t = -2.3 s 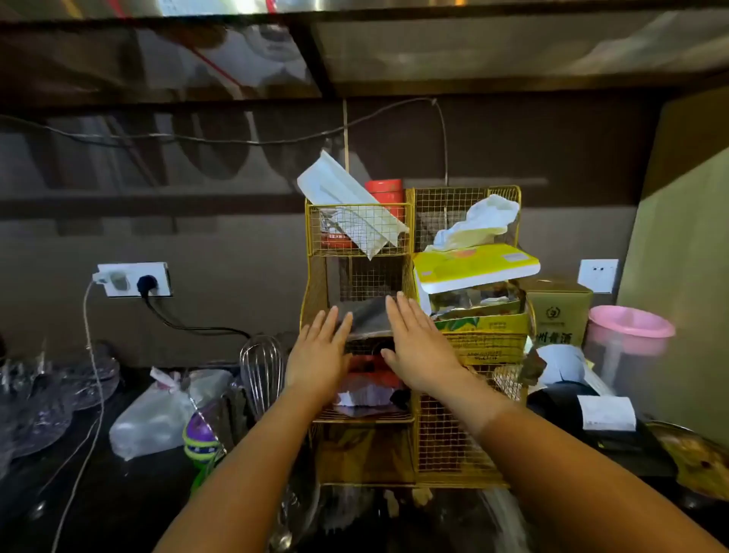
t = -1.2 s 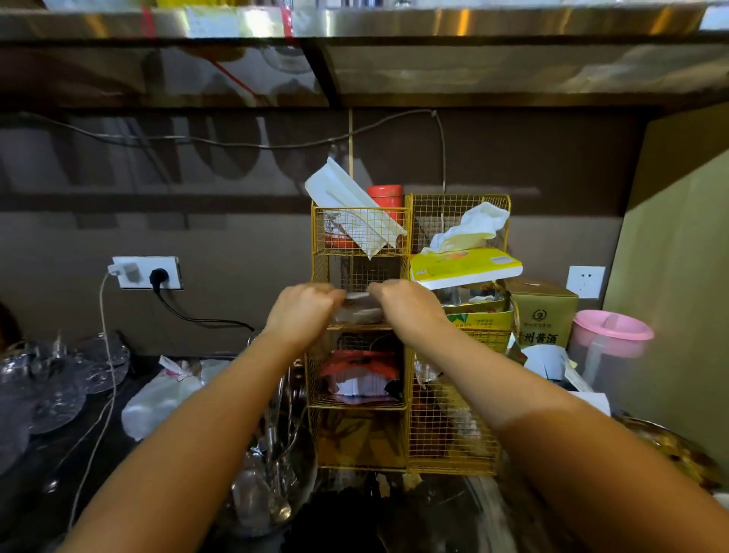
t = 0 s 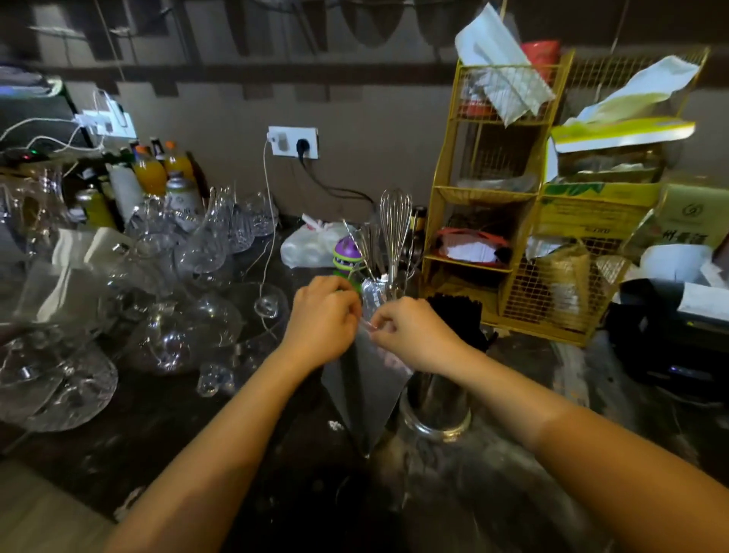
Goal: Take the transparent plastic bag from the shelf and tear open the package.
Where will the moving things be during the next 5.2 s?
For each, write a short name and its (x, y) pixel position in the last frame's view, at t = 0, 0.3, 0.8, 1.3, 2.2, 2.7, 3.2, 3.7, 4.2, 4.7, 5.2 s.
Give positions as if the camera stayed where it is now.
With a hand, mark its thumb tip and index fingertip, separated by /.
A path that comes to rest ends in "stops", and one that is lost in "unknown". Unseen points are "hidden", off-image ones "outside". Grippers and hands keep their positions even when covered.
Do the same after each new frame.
transparent zip plastic bag: (366, 388) (372, 427) (374, 409) (380, 423) (394, 400) (387, 388) (377, 362) (371, 366) (372, 309) (399, 314) (433, 262)
bundle of black straws: (364, 393) (369, 430) (366, 418) (371, 438) (392, 421) (384, 403) (374, 361) (371, 368) (384, 317) (411, 310) (430, 251)
left hand: (349, 309)/(353, 312) (361, 350)/(370, 351) (387, 345)/(376, 374) (390, 364)/(385, 389) (389, 349)/(387, 368) (382, 340)/(381, 366) (339, 346)/(330, 364) (319, 327)/(314, 336) (368, 266)/(354, 261) (413, 278)/(408, 283) (424, 248)/(431, 244)
right hand: (369, 329)/(371, 340) (376, 368)/(381, 389) (373, 363)/(389, 377) (360, 392)/(371, 403) (363, 341)/(375, 368) (371, 332)/(374, 348) (402, 343)/(415, 358) (414, 344)/(442, 345) (438, 273)/(386, 312) (413, 300)/(395, 291) (433, 269)/(419, 253)

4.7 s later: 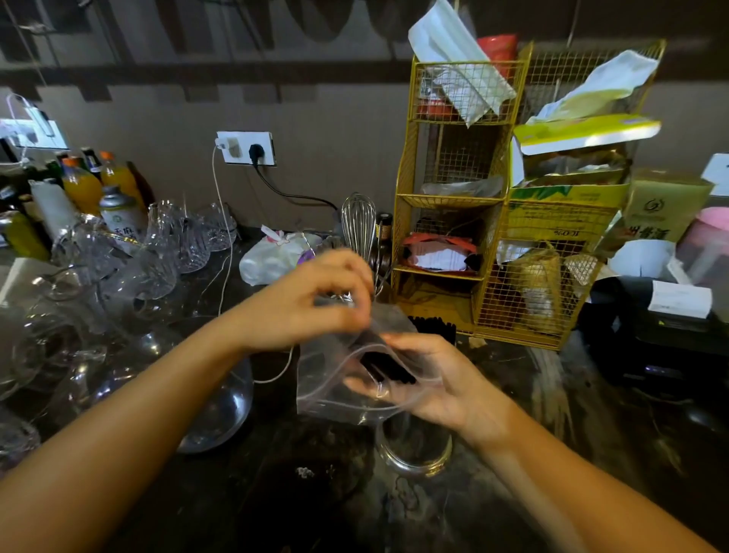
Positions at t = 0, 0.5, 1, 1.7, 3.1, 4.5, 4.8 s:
transparent zip plastic bag: (359, 365) (401, 288) (441, 243) (448, 271) (298, 292) (313, 463) (316, 467)
bundle of black straws: (374, 358) (394, 278) (431, 235) (427, 347) hidden hidden hidden
left hand: (372, 325)/(367, 328) (386, 275)/(394, 269) (426, 254)/(435, 232) (427, 285)/(437, 245) (260, 275)/(256, 282) (305, 477)/(294, 441) (305, 477)/(295, 440)
right hand: (376, 342)/(354, 334) (399, 297)/(382, 278) (437, 276)/(437, 261) (444, 300)/(441, 274) (343, 281)/(338, 301) (321, 498)/(338, 447) (321, 492)/(337, 443)

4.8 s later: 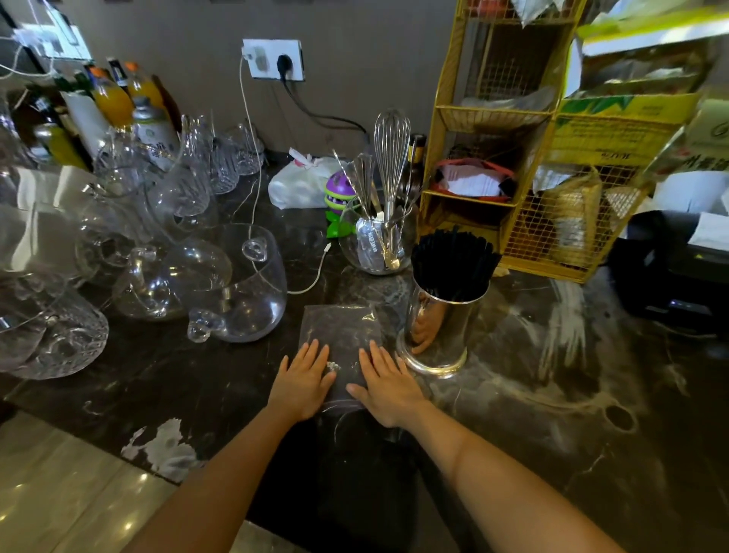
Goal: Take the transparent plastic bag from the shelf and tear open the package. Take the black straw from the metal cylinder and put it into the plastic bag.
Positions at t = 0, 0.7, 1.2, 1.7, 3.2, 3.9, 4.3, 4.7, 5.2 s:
pair of black straws: hidden hidden hidden hidden (571, 39) (480, 70) (485, 111) (477, 207) hidden
left hand: (333, 369)/(324, 341) (442, 238)/(450, 198) (458, 259)/(464, 237) (458, 259)/(463, 242) (541, 43)/(539, 59) (484, 27)/(499, 18) (503, 81)/(518, 79) (491, 202)/(499, 205) (463, 248)/(459, 244)
right hand: (348, 380)/(362, 345) (469, 239)/(467, 206) (457, 257)/(457, 241) (459, 260)/(459, 256) outside (530, 141)/(530, 134) (536, 76)/(565, 28) (473, 147)/(470, 110) (460, 229)/(445, 216)

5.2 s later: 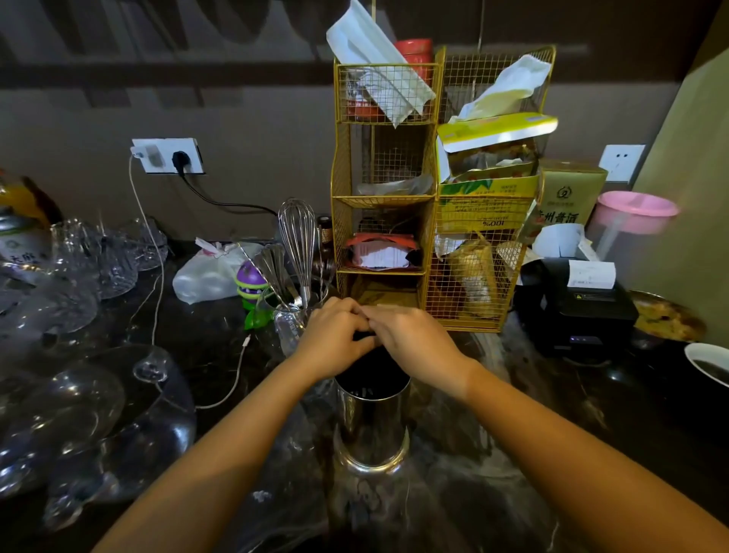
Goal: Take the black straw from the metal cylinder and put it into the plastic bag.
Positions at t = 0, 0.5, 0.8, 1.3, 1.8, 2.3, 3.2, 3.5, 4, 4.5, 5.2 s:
pair of black straws: hidden hidden hidden hidden hidden (415, 319) (345, 202) (340, 206) (402, 269) (411, 330) hidden
left hand: (379, 336)/(375, 331) (378, 347)/(377, 330) (393, 324)/(399, 298) (417, 349)/(420, 334) (415, 344)/(416, 334) (432, 256)/(431, 251) (368, 194)/(378, 191) (343, 185)/(358, 180) (419, 262)/(427, 272) (425, 340)/(402, 344) (395, 350)/(398, 330)
right hand: (370, 322)/(354, 308) (369, 331)/(359, 305) (410, 310)/(398, 289) (408, 356)/(418, 349) (401, 354)/(413, 351) (415, 266)/(425, 271) (423, 211)/(427, 212) (395, 259)/(397, 261) (389, 197)/(396, 125) (399, 292)/(392, 266) (388, 340)/(387, 307)

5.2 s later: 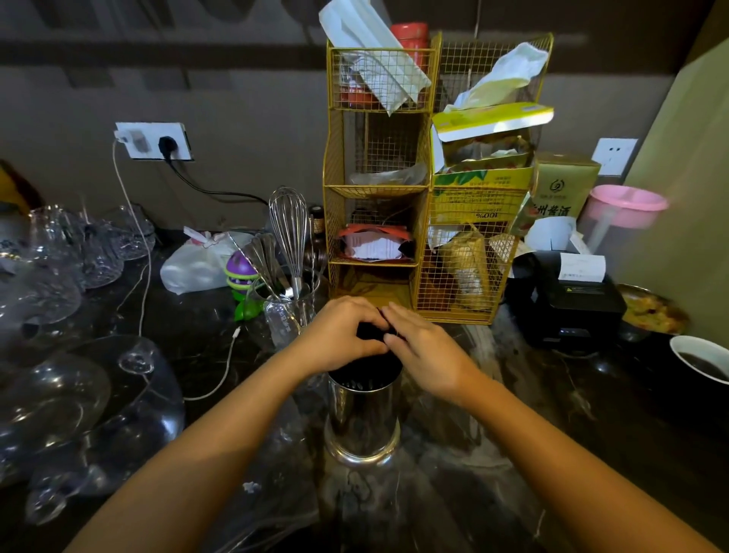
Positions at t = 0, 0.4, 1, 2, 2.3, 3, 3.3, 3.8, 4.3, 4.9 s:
pair of black straws: hidden hidden hidden (349, 292) (353, 273) (327, 158) (334, 195) (375, 257) (380, 272) (372, 297)
left hand: (387, 342)/(391, 321) (335, 293)/(342, 285) (343, 312)/(349, 308) (361, 239)/(365, 240) (383, 185)/(383, 185) (323, 142)/(336, 134) (332, 159)/(338, 149) (389, 235)/(402, 238) (392, 248)/(397, 251) (386, 301)/(367, 305)
right hand: (381, 331)/(379, 298) (376, 291)/(366, 282) (343, 311)/(351, 315) (352, 251)/(359, 248) (368, 199)/(378, 190) (412, 205)/(415, 193) (380, 261)/(379, 254) (364, 172)/(368, 104) (373, 188)/(349, 160) (366, 257)/(352, 241)

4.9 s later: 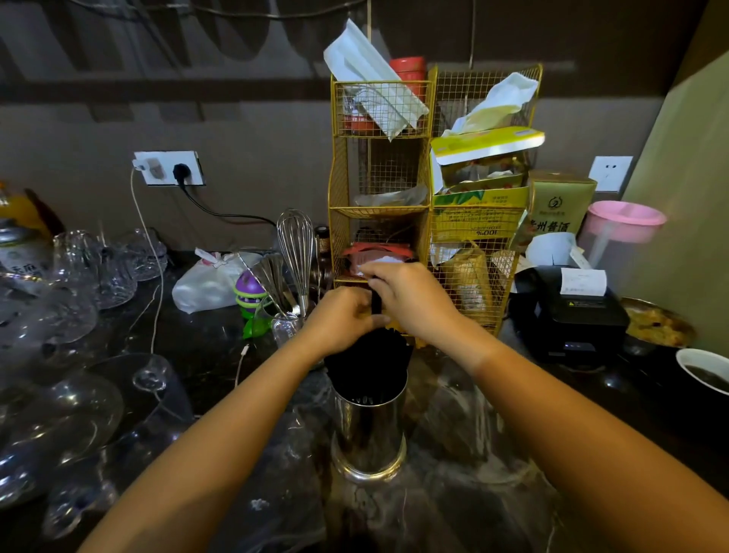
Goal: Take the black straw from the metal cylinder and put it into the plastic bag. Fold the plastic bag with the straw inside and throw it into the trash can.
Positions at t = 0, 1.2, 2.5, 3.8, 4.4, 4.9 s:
transparent zip plastic bag: (269, 488) (269, 488) (245, 508) (257, 494) (257, 498) (258, 501)
left hand: (389, 317)/(371, 322) (299, 306)/(280, 252) outside/(243, 526) (227, 492)/(220, 477) outside/(259, 493) outside/(256, 533)
right hand: (369, 276)/(356, 260) (289, 305)/(306, 250) (309, 534)/(291, 514) (300, 470)/(299, 424) (289, 532)/(275, 481) (309, 510)/(278, 493)

